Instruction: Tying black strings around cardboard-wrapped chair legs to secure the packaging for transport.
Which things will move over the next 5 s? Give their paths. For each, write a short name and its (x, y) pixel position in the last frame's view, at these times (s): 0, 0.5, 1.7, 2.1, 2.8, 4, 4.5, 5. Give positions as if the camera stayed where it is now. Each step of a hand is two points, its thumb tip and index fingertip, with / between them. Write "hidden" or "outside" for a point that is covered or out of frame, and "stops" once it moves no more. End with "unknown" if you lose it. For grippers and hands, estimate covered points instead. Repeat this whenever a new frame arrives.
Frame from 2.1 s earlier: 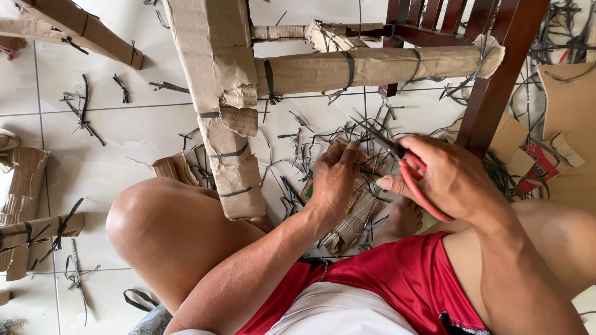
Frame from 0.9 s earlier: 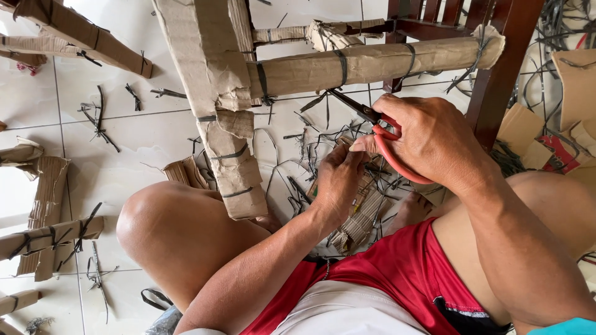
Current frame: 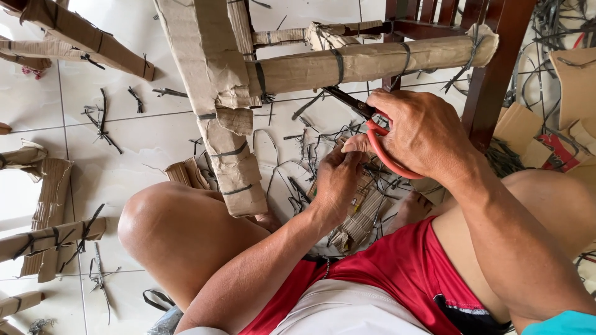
red-handled scissors: (371, 119) (377, 123) (373, 113) (372, 108) (363, 119) (370, 132) (384, 146) (387, 187)
long black string: hidden hidden hidden hidden hidden hidden (342, 138) (317, 128)
left hand: (357, 152)/(365, 156) (357, 140)/(367, 155) (356, 143)/(368, 158) (356, 147)/(364, 160) (354, 145)/(368, 161) (355, 144)/(367, 161) (341, 144)/(354, 154) (312, 131)/(328, 146)
right hand: (348, 145)/(375, 114) (375, 142)/(377, 113) (357, 133)/(376, 97) (351, 132)/(379, 87) (354, 134)/(366, 108) (366, 141)/(373, 128) (387, 158)/(385, 153) (396, 189)/(376, 190)

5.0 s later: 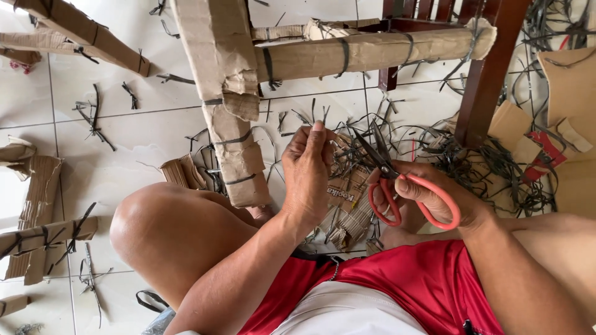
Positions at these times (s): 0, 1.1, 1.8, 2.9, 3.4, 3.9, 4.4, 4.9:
red-handled scissors: (391, 175) (351, 203) (361, 212) stops
long black string: (321, 119) (333, 107) (352, 132) (345, 124) (347, 129) (467, 113) (297, 167) (251, 139)
left hand: (316, 122)/(332, 137) (324, 107)/(337, 123) (347, 103)/(361, 115) (28, 48)/(20, 28) outside (407, 206)/(413, 180) (213, 102)/(257, 115) (81, 84)/(100, 70)
right hand: (397, 181)/(377, 182) (353, 205)/(354, 196) (353, 171)/(348, 176) unknown

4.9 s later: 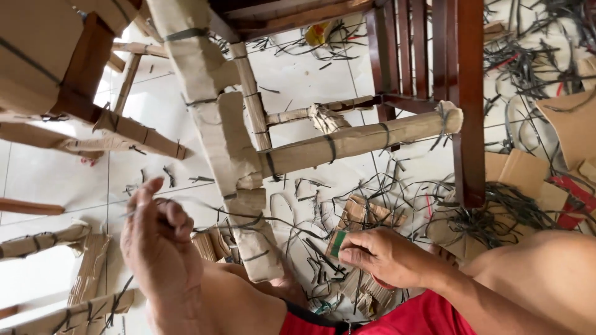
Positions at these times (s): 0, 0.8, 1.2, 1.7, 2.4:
wooden chair with cardboard-wrapped legs: (331, 144) (327, 145) (326, 140) (329, 135) (329, 130)
left hand: (140, 200)/(152, 187) (231, 196)/(224, 174) (262, 210)/(246, 209) (250, 220)/(237, 213) (250, 214)/(260, 214)
right hand: (343, 257)/(346, 261) (520, 117)/(526, 99) (481, 103)/(432, 142) (516, 119)/(474, 144) (517, 191)/(436, 132)

